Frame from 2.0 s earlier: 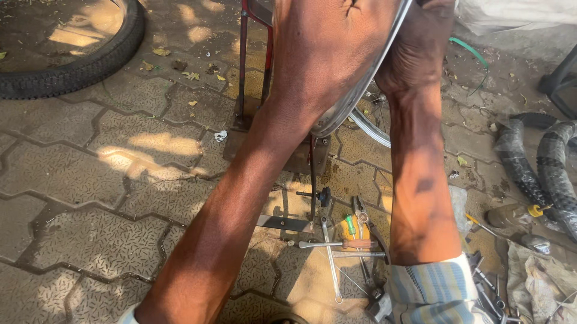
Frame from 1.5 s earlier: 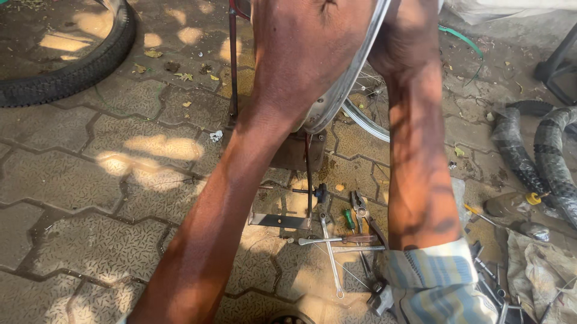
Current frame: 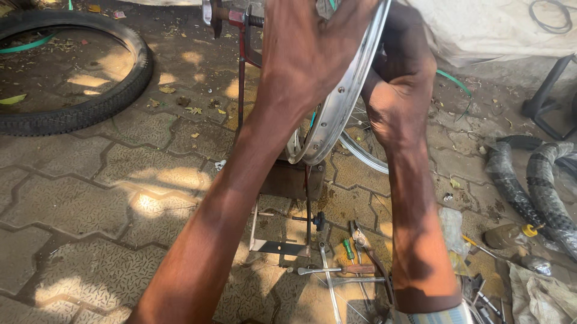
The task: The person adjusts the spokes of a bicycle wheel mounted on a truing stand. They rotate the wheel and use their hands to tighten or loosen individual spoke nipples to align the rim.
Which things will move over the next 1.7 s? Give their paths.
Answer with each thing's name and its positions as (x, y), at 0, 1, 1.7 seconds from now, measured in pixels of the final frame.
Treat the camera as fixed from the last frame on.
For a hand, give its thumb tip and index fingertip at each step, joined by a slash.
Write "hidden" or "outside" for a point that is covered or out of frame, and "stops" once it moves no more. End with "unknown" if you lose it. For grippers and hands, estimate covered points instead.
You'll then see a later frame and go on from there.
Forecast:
left hand: (374, 1)/outside (367, 23)/outside (378, 6)/outside
right hand: (348, 65)/(366, 19) (351, 34)/(361, 16) (354, 72)/(374, 35)

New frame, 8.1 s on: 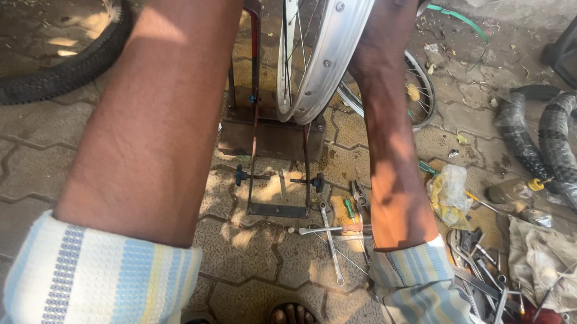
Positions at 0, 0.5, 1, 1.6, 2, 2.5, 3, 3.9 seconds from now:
silver spoked bicycle wheel with wide rim: hidden (323, 35) (326, 27) (328, 9) (329, 6) (330, 8) (334, 6) (332, 34)

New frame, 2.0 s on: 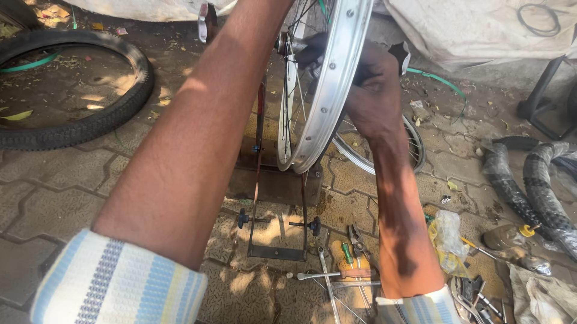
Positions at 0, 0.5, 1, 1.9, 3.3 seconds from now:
silver spoked bicycle wheel with wide rim: (322, 77) (323, 79) (326, 78) (325, 98) (333, 82)
left hand: outside/(330, 1) outside outside/(294, 3) (317, 45)/(326, 63) (302, 107)/(304, 107)
right hand: (307, 70)/(312, 42) (320, 72)/(317, 40) (318, 63)/(331, 48) (321, 64)/(328, 45) (345, 64)/(349, 61)

